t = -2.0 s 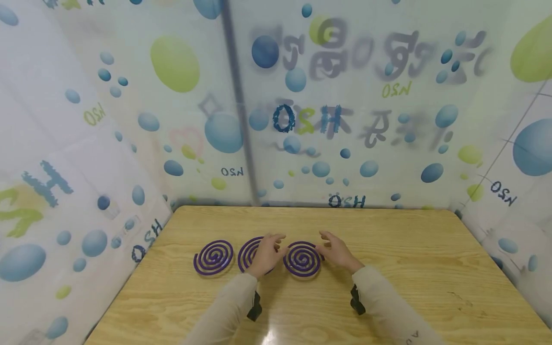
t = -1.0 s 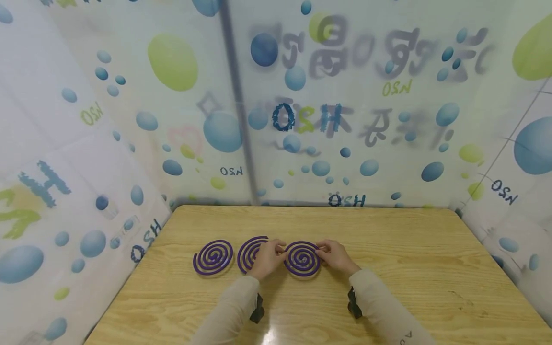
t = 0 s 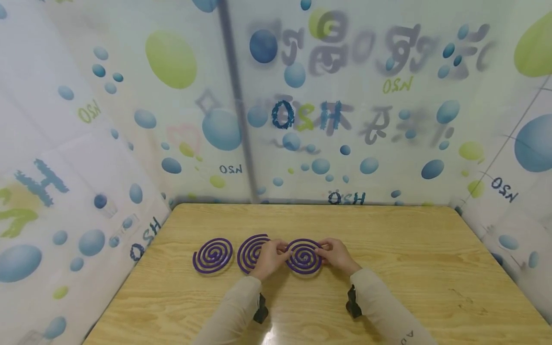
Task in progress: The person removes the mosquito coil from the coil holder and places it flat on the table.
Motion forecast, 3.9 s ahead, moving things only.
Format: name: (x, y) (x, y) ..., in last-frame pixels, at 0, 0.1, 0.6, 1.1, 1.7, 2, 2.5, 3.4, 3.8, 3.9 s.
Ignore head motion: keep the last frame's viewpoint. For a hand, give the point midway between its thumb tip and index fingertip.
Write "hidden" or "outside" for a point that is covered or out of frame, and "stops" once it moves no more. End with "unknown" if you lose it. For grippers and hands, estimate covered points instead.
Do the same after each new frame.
purple spiral mosquito coil: (304, 256) (304, 256) (304, 255) (304, 255) (304, 255) (304, 255) (305, 255) (305, 251) (304, 239) (304, 238)
left hand: (286, 249) (286, 249) (286, 248) (286, 248) (287, 249) (287, 249) (287, 249) (287, 246) (287, 232) (287, 231)
right hand: (312, 249) (312, 249) (311, 248) (310, 249) (309, 248) (310, 249) (309, 249) (310, 243) (312, 229) (312, 229)

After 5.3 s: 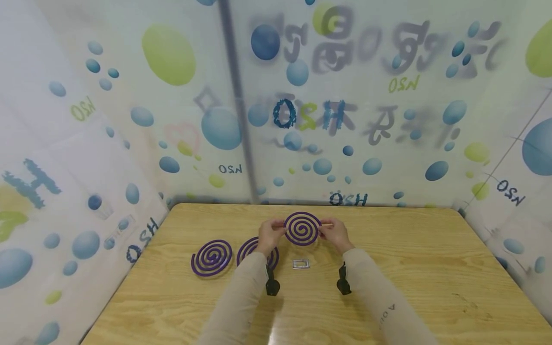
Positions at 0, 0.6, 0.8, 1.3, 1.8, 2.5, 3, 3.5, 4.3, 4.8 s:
left hand: (281, 226) (283, 229) (283, 231) (283, 233) (283, 236) (284, 238) (283, 237) (283, 234) (285, 222) (272, 226)
right hand: (315, 225) (317, 230) (318, 231) (318, 233) (318, 235) (318, 236) (319, 236) (321, 235) (307, 226) (291, 233)

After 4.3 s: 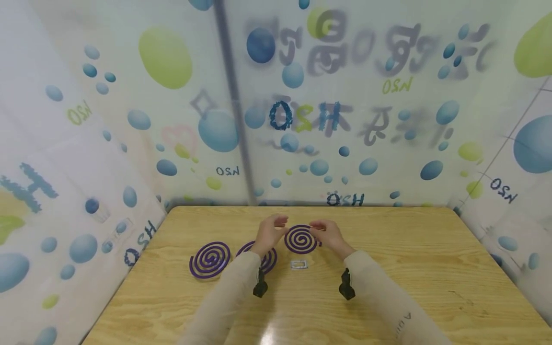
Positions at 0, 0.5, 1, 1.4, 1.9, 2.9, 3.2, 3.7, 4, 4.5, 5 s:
left hand: (283, 223) (270, 227) (246, 230) (239, 242) (235, 248) (238, 255) (240, 255) (241, 257) (241, 257) (243, 259) (246, 257)
right hand: (304, 226) (289, 233) (270, 240) (268, 245) (268, 249) (271, 254) stops

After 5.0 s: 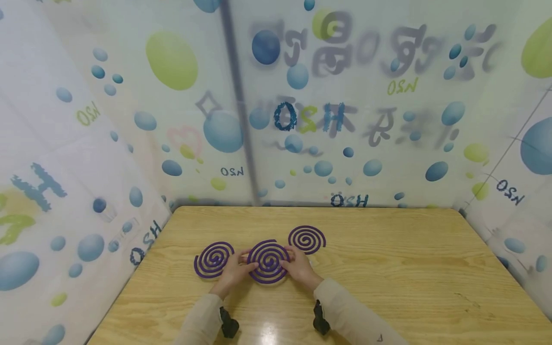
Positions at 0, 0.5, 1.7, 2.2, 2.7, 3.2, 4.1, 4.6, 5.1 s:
purple spiral mosquito coil: (268, 262) (268, 262) (268, 254) (269, 240) (269, 229) (269, 228) (268, 233) stops
left hand: (250, 257) (251, 257) (250, 247) (248, 233) (246, 224) (247, 226) (247, 233) (246, 235) (245, 239)
right hand: (278, 255) (279, 255) (280, 248) (281, 235) (280, 224) (282, 225) (282, 234) stops

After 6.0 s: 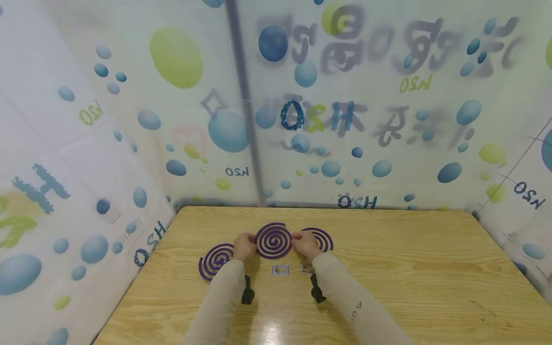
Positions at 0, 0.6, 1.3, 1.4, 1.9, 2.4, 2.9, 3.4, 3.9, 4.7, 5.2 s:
purple spiral mosquito coil: (218, 262) (218, 262) (218, 262) (218, 262) (218, 262) (218, 262) (218, 262) (218, 262) (220, 263) (227, 263) (230, 264)
left hand: (252, 243) (251, 241) (248, 230) (247, 229) (227, 229) (201, 237) (194, 255) (196, 260) (197, 261) (203, 261) (207, 262)
right hand: (287, 239) (289, 238) (286, 234) (282, 235) (261, 237) (246, 239) (237, 245) (237, 257) (232, 259) (238, 261) (243, 263)

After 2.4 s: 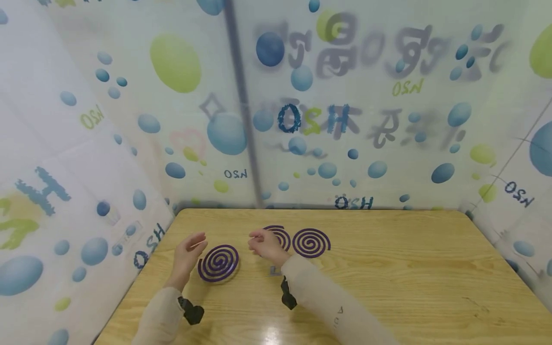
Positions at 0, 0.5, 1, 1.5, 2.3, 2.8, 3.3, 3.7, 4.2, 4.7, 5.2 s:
purple spiral mosquito coil: (219, 263) (219, 263) (219, 263) (219, 263) (226, 263) (229, 264) (232, 266) (235, 267) (239, 268) stops
left hand: (200, 238) (193, 256) (195, 261) (196, 262) (202, 262) (206, 263) (211, 264) (214, 264) (217, 265) stops
right hand: (244, 240) (236, 246) (236, 257) (231, 260) (237, 262) (241, 263) (245, 264) (248, 265) (252, 265) (251, 261) (250, 258)

